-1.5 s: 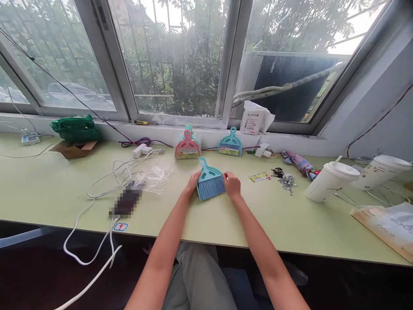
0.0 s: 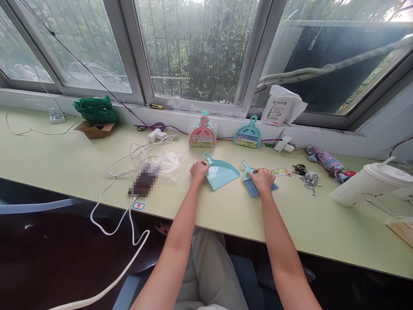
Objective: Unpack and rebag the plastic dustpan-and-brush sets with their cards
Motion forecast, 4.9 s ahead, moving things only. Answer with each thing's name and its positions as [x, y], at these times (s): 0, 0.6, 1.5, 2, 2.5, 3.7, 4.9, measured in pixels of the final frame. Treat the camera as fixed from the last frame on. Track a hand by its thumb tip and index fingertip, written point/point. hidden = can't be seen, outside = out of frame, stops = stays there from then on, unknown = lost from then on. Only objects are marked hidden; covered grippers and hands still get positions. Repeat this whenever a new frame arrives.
teal plastic dustpan: [221, 173] [242, 177] [241, 167] [218, 157] [211, 156] [221, 160] [228, 157]
teal brush with blue bristles: [254, 181] [240, 179] [234, 174] [216, 158] [210, 158] [221, 162] [227, 158]
colorful label card: [282, 172] [282, 172] [282, 172] [250, 163] [246, 177] [234, 164] [235, 163]
left hand: [207, 167]/[207, 167] [222, 172]/[226, 169] [231, 166]/[232, 159] [210, 158]/[211, 159] [203, 158]/[205, 156] [218, 160]/[219, 159] [219, 161]/[220, 158]
right hand: [251, 173]/[254, 172] [232, 172]/[232, 173] [237, 162]/[237, 163] [256, 173]/[248, 171] [243, 172]/[238, 168] [240, 161]/[238, 158] [234, 165]/[238, 162]

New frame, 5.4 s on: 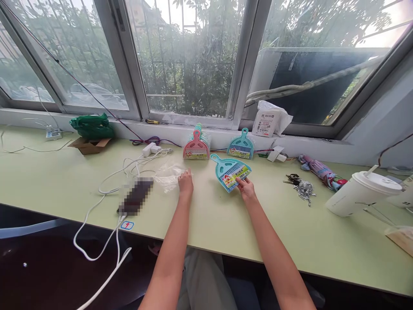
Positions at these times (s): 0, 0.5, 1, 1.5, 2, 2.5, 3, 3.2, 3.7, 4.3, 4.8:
teal plastic dustpan: [230, 170] [233, 170] [230, 177] [226, 180] [221, 179] [221, 177] [222, 170] [224, 170] [225, 169] [225, 169] [231, 165]
teal brush with blue bristles: [229, 171] [232, 171] [229, 177] [226, 180] [220, 180] [220, 177] [221, 171] [223, 170] [225, 169] [225, 169] [230, 166]
colorful label card: [236, 176] [238, 176] [237, 179] [233, 182] [229, 182] [226, 182] [227, 177] [229, 176] [233, 176] [231, 175] [236, 174]
clear plastic bag: [169, 177] [202, 177] [196, 176] [188, 176] [190, 173] [200, 166] [203, 159] [209, 160] [214, 160] [215, 160] [223, 159]
left hand: [190, 178]/[192, 171] [193, 178]/[192, 177] [205, 180]/[204, 178] [195, 179]/[197, 179] [199, 176]/[201, 174] [209, 176]/[214, 173] [204, 167]/[204, 166] [216, 173]/[216, 170] [220, 176]/[219, 170] [221, 179]/[217, 168] [225, 178]/[223, 173]
right hand: [236, 178]/[239, 175] [239, 178]/[242, 175] [238, 181]/[241, 177] [236, 183]/[237, 178] [230, 182]/[232, 178] [226, 181]/[229, 179] [227, 178]/[230, 176] [229, 177]/[233, 174] [229, 176]/[235, 173] [231, 175]/[231, 173] [234, 174]/[236, 172]

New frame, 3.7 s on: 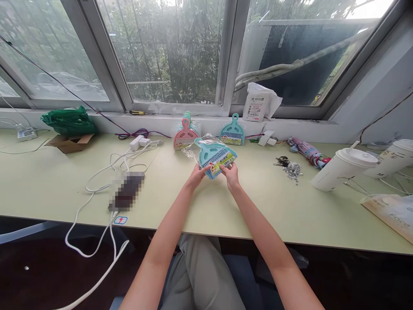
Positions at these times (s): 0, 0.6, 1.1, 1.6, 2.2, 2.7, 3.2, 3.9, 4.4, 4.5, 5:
teal plastic dustpan: [216, 157] [216, 157] [221, 153] [220, 153] [221, 153] [222, 152] [218, 153] [222, 151] [213, 153] [212, 152] [208, 155]
colorful label card: [222, 163] [220, 163] [225, 160] [222, 160] [224, 161] [225, 161] [221, 162] [224, 159] [214, 161] [215, 160] [211, 162]
clear plastic bag: [203, 149] [203, 149] [212, 146] [211, 145] [214, 146] [217, 148] [213, 149] [220, 154] [211, 158] stops
left hand: [211, 164]/[210, 158] [212, 168]/[207, 157] [216, 165]/[214, 161] [208, 163]/[198, 155] [210, 168]/[211, 170] [211, 168]/[216, 165] [212, 162]/[208, 156] [215, 164]/[217, 160] [205, 163]/[204, 159] [204, 162]/[203, 159] [200, 162]/[198, 159]
right hand: [219, 164]/[225, 161] [222, 163]/[222, 160] [224, 161]/[226, 160] [223, 162]/[224, 160] [223, 162]/[225, 161] [224, 162]/[226, 160] [222, 162]/[224, 161] [225, 160]/[227, 158] [218, 165]/[216, 164] [217, 166]/[216, 165] [225, 167]/[219, 164]

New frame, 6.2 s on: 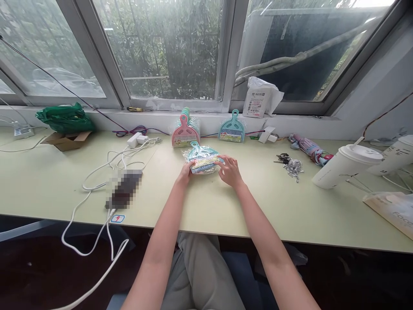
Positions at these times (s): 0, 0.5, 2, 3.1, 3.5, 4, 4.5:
teal plastic dustpan: [205, 158] [205, 158] [205, 161] [212, 161] [218, 154] [209, 152] [189, 144]
teal brush with blue bristles: [205, 158] [205, 158] [205, 161] [212, 161] [218, 155] [209, 154] [189, 146]
colorful label card: [206, 163] [206, 163] [206, 165] [213, 168] [218, 163] [208, 163] [189, 153]
clear plastic bag: [204, 160] [204, 159] [205, 162] [211, 163] [218, 157] [209, 155] [189, 146]
left hand: [196, 162]/[197, 159] [196, 161]/[198, 159] [195, 165]/[198, 164] [205, 171]/[205, 163] [209, 166]/[208, 160] [195, 162]/[194, 157] [176, 154]/[177, 152]
right hand: [222, 169]/[214, 163] [219, 168]/[215, 161] [218, 169]/[217, 158] [223, 166]/[224, 160] [228, 164]/[232, 161] [219, 163]/[226, 163] [201, 152]/[202, 150]

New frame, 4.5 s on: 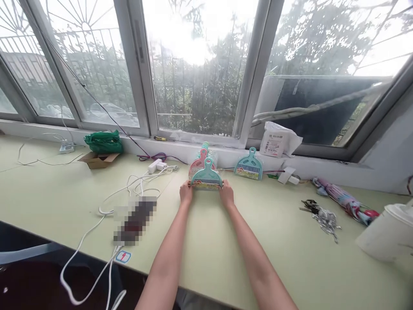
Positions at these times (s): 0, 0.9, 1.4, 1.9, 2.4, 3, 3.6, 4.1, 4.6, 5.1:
teal plastic dustpan: [207, 177] [202, 168] stops
teal brush with blue bristles: [207, 178] [202, 169] stops
colorful label card: [206, 185] [201, 176] stops
clear plastic bag: [207, 178] [202, 170] stops
teal plastic dustpan: [249, 165] [249, 165] [249, 165] [249, 165] [249, 165] [249, 165] [249, 165] [249, 165] [243, 178] [224, 197]
teal brush with blue bristles: [249, 167] [249, 167] [249, 167] [249, 167] [249, 167] [249, 167] [249, 167] [249, 166] [242, 180] [224, 198]
colorful label card: [247, 173] [247, 173] [247, 173] [247, 173] [247, 173] [247, 173] [247, 173] [246, 173] [240, 189] [226, 210]
clear plastic bag: [249, 168] [249, 168] [249, 168] [249, 168] [249, 168] [249, 168] [249, 168] [248, 167] [243, 181] [223, 200]
left hand: [194, 185]/[194, 183] [190, 172]/[190, 169] [194, 172]/[191, 169] [192, 170]/[188, 168] [190, 169]/[189, 171] [190, 168]/[189, 170] [192, 168]/[190, 166] [192, 168]/[188, 165] unknown
right hand: [219, 186]/[220, 184] [210, 175]/[217, 164] [210, 176]/[218, 165] [212, 173]/[220, 163] [215, 170]/[216, 173] [215, 171]/[216, 173] [258, 174]/[265, 173] [257, 175]/[259, 175] [255, 189]/[256, 188] [239, 207]/[238, 203]

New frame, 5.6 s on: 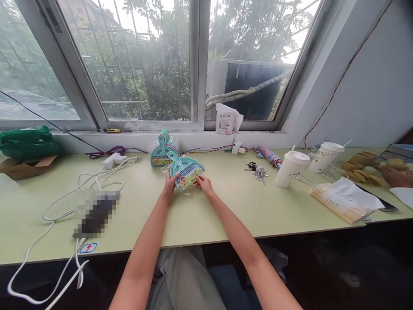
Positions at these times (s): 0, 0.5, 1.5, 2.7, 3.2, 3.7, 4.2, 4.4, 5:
teal plastic dustpan: [186, 171] [192, 173] [186, 178] [187, 183] [186, 187] [205, 183] [205, 185] [205, 185] [197, 176]
teal brush with blue bristles: [186, 171] [190, 174] [186, 181] hidden [216, 189] [203, 184] [203, 188] [203, 188] [196, 178]
colorful label card: [189, 178] [196, 178] [200, 178] [240, 174] stops
clear plastic bag: [185, 175] [182, 179] [112, 179] stops
left hand: [179, 173]/[175, 166] [177, 172]/[179, 173] [177, 174]/[178, 176] [175, 176]/[179, 180] [174, 179]/[173, 182] [196, 187]/[193, 191] [189, 186]/[193, 188] [189, 186]/[194, 187] [191, 179]/[191, 175]
right hand: [195, 176]/[195, 181] [198, 176]/[201, 173] [205, 177]/[203, 181] unknown

